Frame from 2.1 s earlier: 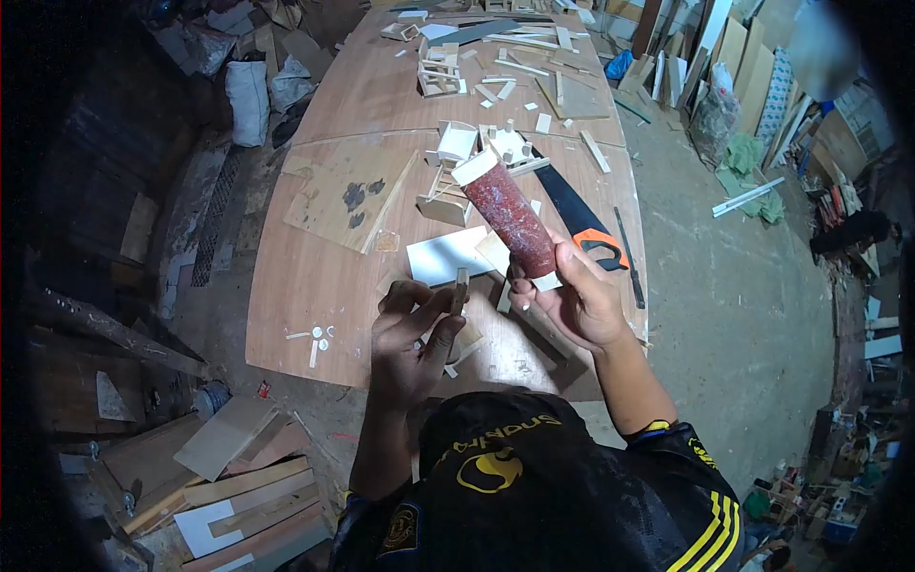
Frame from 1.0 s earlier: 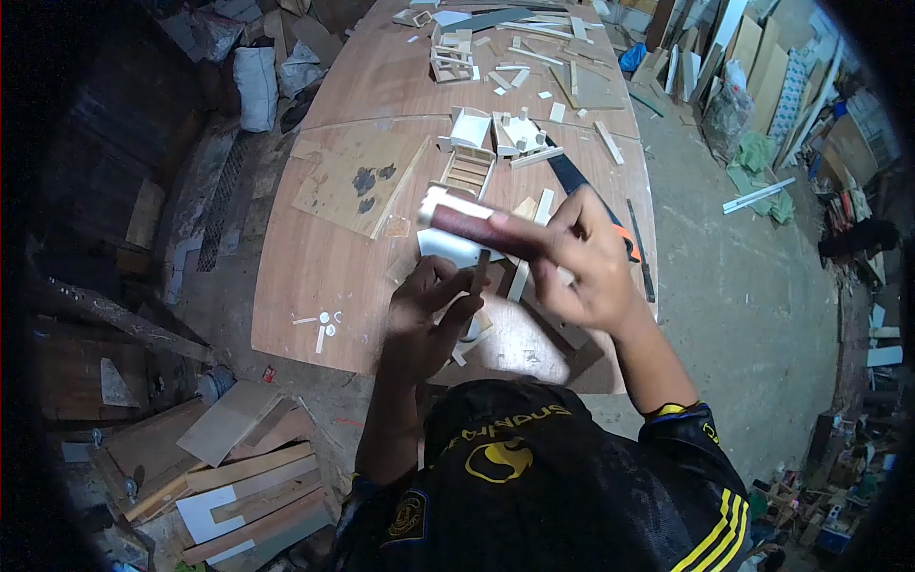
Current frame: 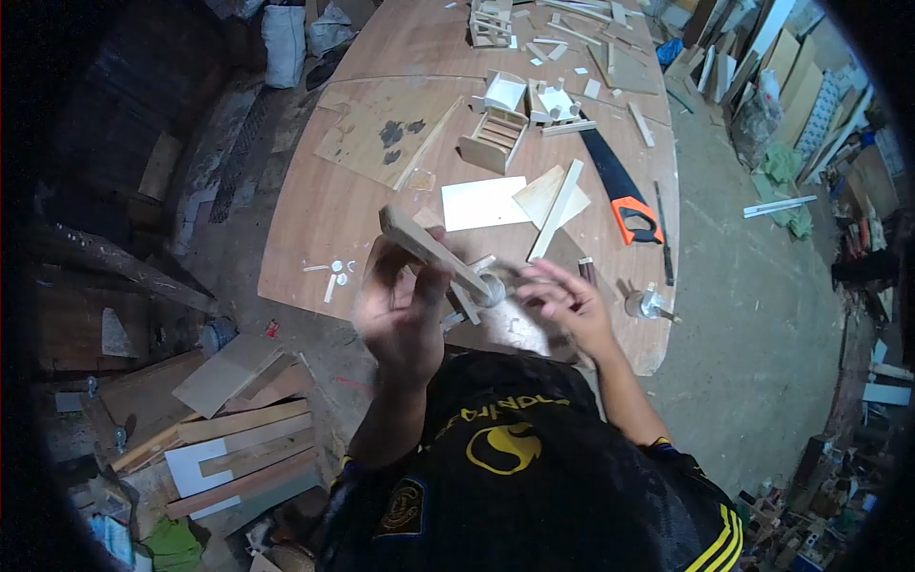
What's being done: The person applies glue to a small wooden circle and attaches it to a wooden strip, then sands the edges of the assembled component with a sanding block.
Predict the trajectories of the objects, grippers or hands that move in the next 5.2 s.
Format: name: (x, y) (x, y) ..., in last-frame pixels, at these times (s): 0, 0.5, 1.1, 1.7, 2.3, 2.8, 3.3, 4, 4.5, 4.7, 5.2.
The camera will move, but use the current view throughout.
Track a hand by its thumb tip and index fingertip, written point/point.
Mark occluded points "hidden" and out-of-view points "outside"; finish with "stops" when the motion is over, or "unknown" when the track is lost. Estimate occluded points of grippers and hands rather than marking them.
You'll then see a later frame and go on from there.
wooden strip with round end disc: (440, 257) (500, 265) (526, 252) (522, 256) (504, 263) (495, 257) (457, 232) (353, 198) (313, 191) (304, 183) (301, 176)
left hand: (437, 266)/(429, 235) (515, 302)/(492, 258) (542, 290)/(521, 245) (538, 287)/(518, 245) (519, 298)/(501, 254) (508, 291)/(487, 251) (473, 270)/(446, 235) (347, 214)/(328, 165) (311, 196)/(310, 163) (300, 188)/(298, 158) (294, 180)/(290, 152)
right hand: (541, 309)/(537, 260) (529, 335)/(515, 275) (545, 320)/(531, 265) (543, 318)/(533, 264) (534, 323)/(522, 271) (527, 319)/(515, 269) (507, 301)/(493, 259) (397, 259)/(408, 215) (361, 249)/(383, 204) (349, 235)/(375, 192) (348, 231)/(371, 189)

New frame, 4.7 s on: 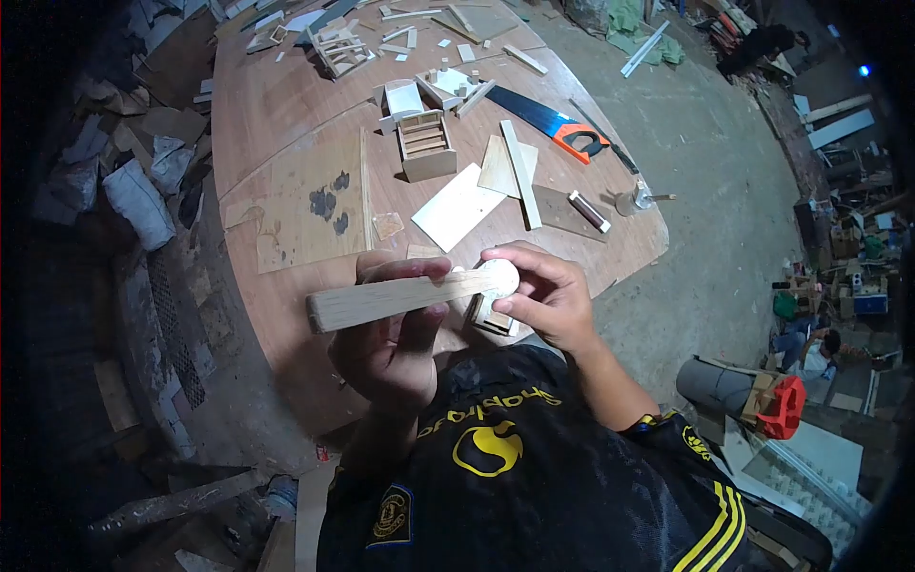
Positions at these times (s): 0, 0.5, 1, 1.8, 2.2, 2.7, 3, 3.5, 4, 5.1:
wooden strip with round end disc: (412, 295) (388, 291) (356, 256) (326, 307) (323, 292) (343, 288) (396, 279) (445, 283) (453, 282) (424, 270)
small wooden disc: hidden hidden hidden hidden (442, 260) (431, 244) (452, 245) (485, 247) (494, 252) (457, 224)
left hand: (440, 301)/(413, 269) (417, 297)/(390, 269) (353, 272)/(335, 235) (325, 314)/(312, 302) (329, 303)/(312, 289) (351, 298)/(332, 288) (397, 298)/(377, 277) (434, 310)/(424, 277) (444, 310)/(434, 276) (428, 295)/(411, 266)
right hand: (493, 310)/(484, 253) (475, 307)/(466, 253) (465, 314)/(463, 210) (453, 278)/(453, 261) (451, 268)/(453, 259) (438, 250)/(425, 242) (469, 256)/(432, 232) (495, 277)/(473, 219) (511, 285)/(480, 226) (466, 255)/(441, 169)

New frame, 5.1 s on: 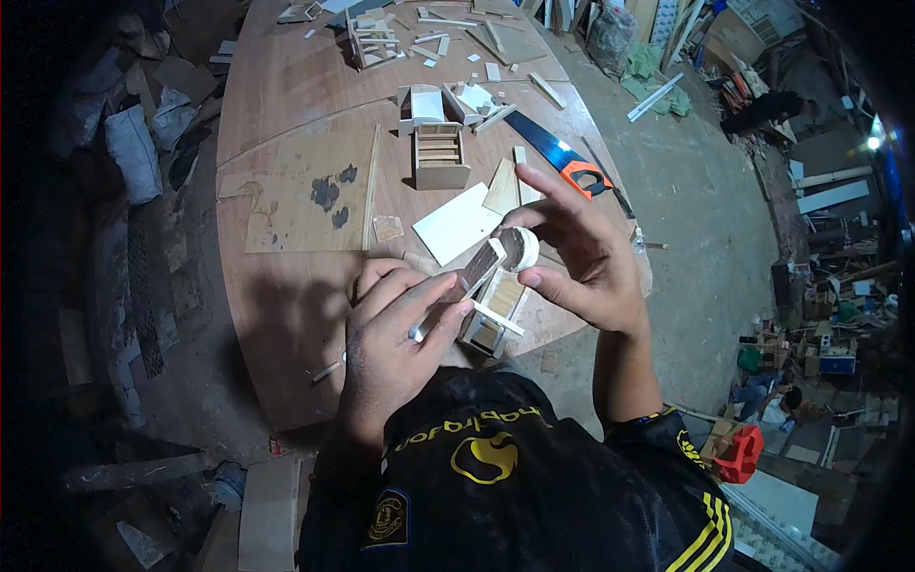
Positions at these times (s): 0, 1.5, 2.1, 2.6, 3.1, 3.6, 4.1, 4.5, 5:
wooden strip with round end disc: (460, 285) (470, 310) (465, 308) (524, 302) (603, 302) (619, 288) (613, 279) (619, 279) (633, 278)
small wooden disc: (518, 249) (530, 281) (542, 259) (596, 261) (636, 258) (643, 244) (642, 234) (638, 236) (656, 241)
left hand: (458, 309)/(450, 279) (458, 333)/(452, 304) (458, 335)/(451, 308) (508, 326)/(515, 301) (602, 315)/(601, 292) (616, 307)/(615, 284) (609, 306)/(608, 283) (612, 313)/(612, 295) (623, 312)/(624, 291)
right hand: (520, 279)/(512, 193) (538, 305)/(519, 263) (551, 292)/(547, 227) (617, 281)/(595, 218) (655, 280)/(636, 223) (668, 267)/(636, 226) (672, 251)/(634, 217) (664, 252)/(628, 220) (674, 266)/(657, 222)

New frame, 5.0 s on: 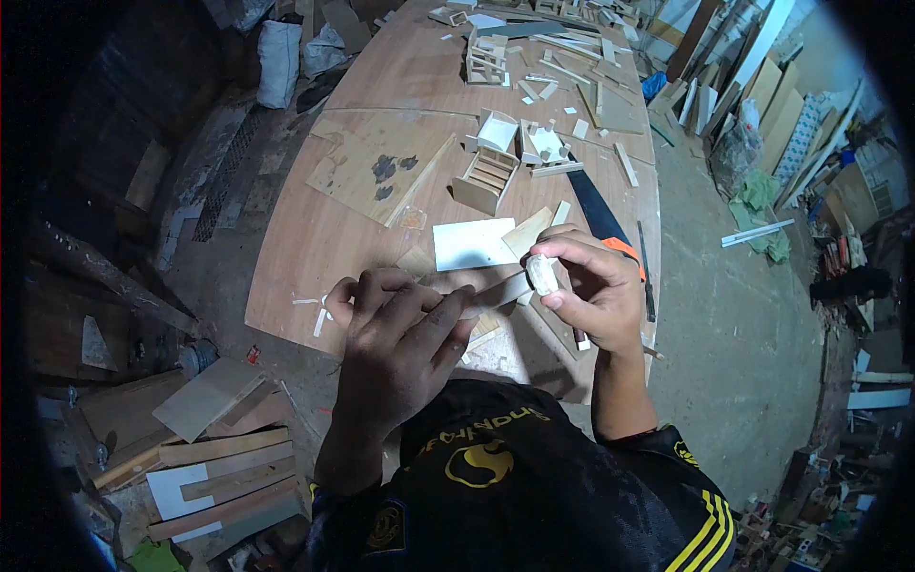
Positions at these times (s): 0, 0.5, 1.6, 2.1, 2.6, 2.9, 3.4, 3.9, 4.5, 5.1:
wooden strip with round end disc: (489, 297) (414, 305) (362, 333) (346, 341) (326, 345) (317, 357) (293, 396) (290, 361) (275, 376) (305, 352)
small wooden disc: (542, 275) (551, 253) (526, 356) stops
small square wood piece with glue: (416, 262) (416, 262) (416, 262) (416, 262) (416, 262) (416, 262) (416, 262) (431, 295) (399, 274) (289, 275)
left hand: (464, 329)/(462, 299) (414, 323)/(403, 302) (368, 351)/(353, 335) (354, 354)/(341, 340) (331, 357)/(322, 344) (325, 371)/(311, 360) (302, 408)/(288, 398) (299, 368)/(282, 365) (282, 385)/(273, 378) (314, 371)/(299, 357)
right hand: (542, 305)/(537, 246) (573, 255)/(532, 246) (570, 325)/(586, 306) (572, 313)/(591, 292) (566, 326)/(579, 306) (499, 295)/(500, 278) (422, 270)/(402, 248) (438, 295)/(420, 266) (407, 282)/(398, 262) (296, 292)/(295, 261)

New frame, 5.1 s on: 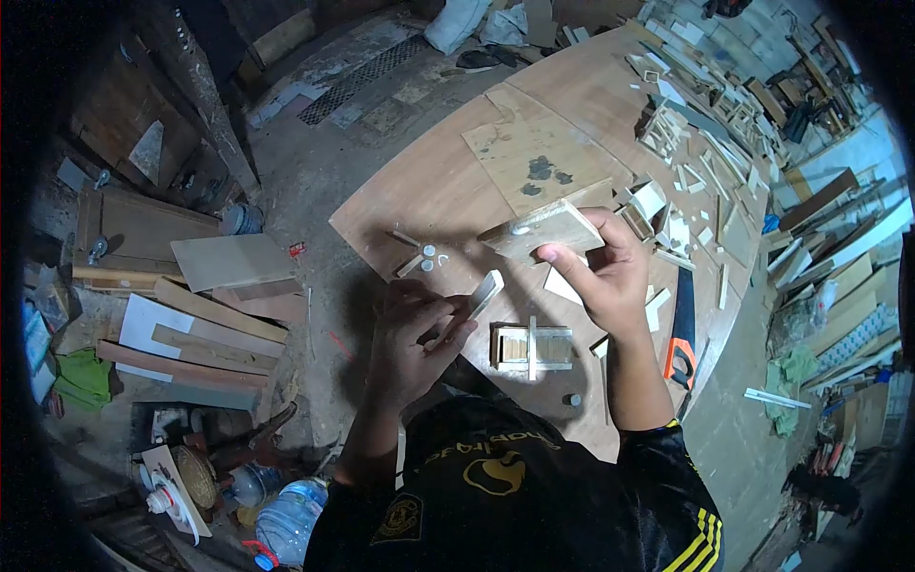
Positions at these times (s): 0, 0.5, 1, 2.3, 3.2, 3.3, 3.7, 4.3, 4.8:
red sandpaper sanding block: (602, 346) (602, 346) (602, 346) (602, 346) (602, 346) (602, 346) (602, 346) (602, 346) (626, 388)
wooden strip with round end disc: (472, 303) (489, 309) (492, 305) (482, 306) (464, 309) (478, 311) (574, 338) (602, 353) (601, 361)
small square wood piece with glue: (540, 233) (554, 255) (588, 253) (561, 242) (573, 285) (580, 285) (586, 291) stops
left hand: (470, 326)/(462, 304) (489, 330)/(481, 305) (485, 322)/(482, 299) (482, 322)/(476, 298) (451, 327)/(443, 309) (472, 329)/(465, 310) (553, 359)/(559, 337) (589, 370)/(599, 340) (592, 376)/(613, 360)
right hand: (544, 253)/(553, 225) (561, 275)/(565, 248) (588, 274)/(596, 243) (565, 265)/(571, 232) (574, 289)/(591, 279) (582, 290)/(604, 274) (580, 357)/(587, 327) (609, 373)/(623, 357) (615, 388)/(639, 387)

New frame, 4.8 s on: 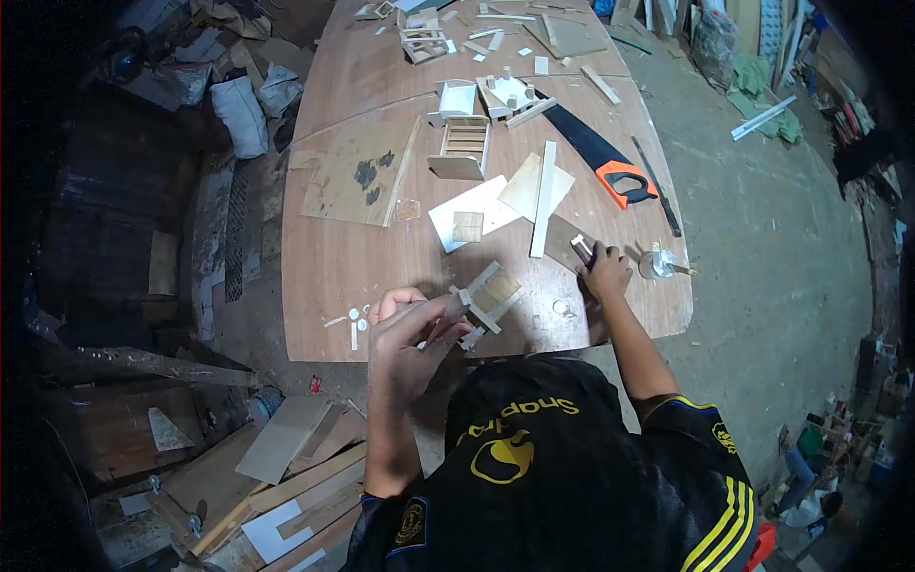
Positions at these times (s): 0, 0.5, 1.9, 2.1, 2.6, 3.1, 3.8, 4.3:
red sandpaper sanding block: (589, 257) (577, 266) (450, 315) (438, 308) (425, 317) (385, 288) (381, 283) (395, 283)
wooden strip with round end disc: (446, 315) (473, 294) (417, 305) (419, 323) (404, 306) (396, 310) (383, 285) (393, 285)
left hand: (455, 331)/(452, 305) (480, 309)/(478, 275) (406, 323)/(423, 309) (408, 334)/(426, 315) (390, 322)/(405, 304) (381, 323)/(399, 304) (381, 302)/(393, 289) (390, 300)/(407, 285)
right hand: (579, 267)/(601, 245) (568, 281)/(580, 237) (438, 357)/(438, 318) (428, 348)/(425, 310) (418, 352)/(409, 317) (383, 333)/(361, 293) (389, 331)/(355, 291) (399, 329)/(374, 287)

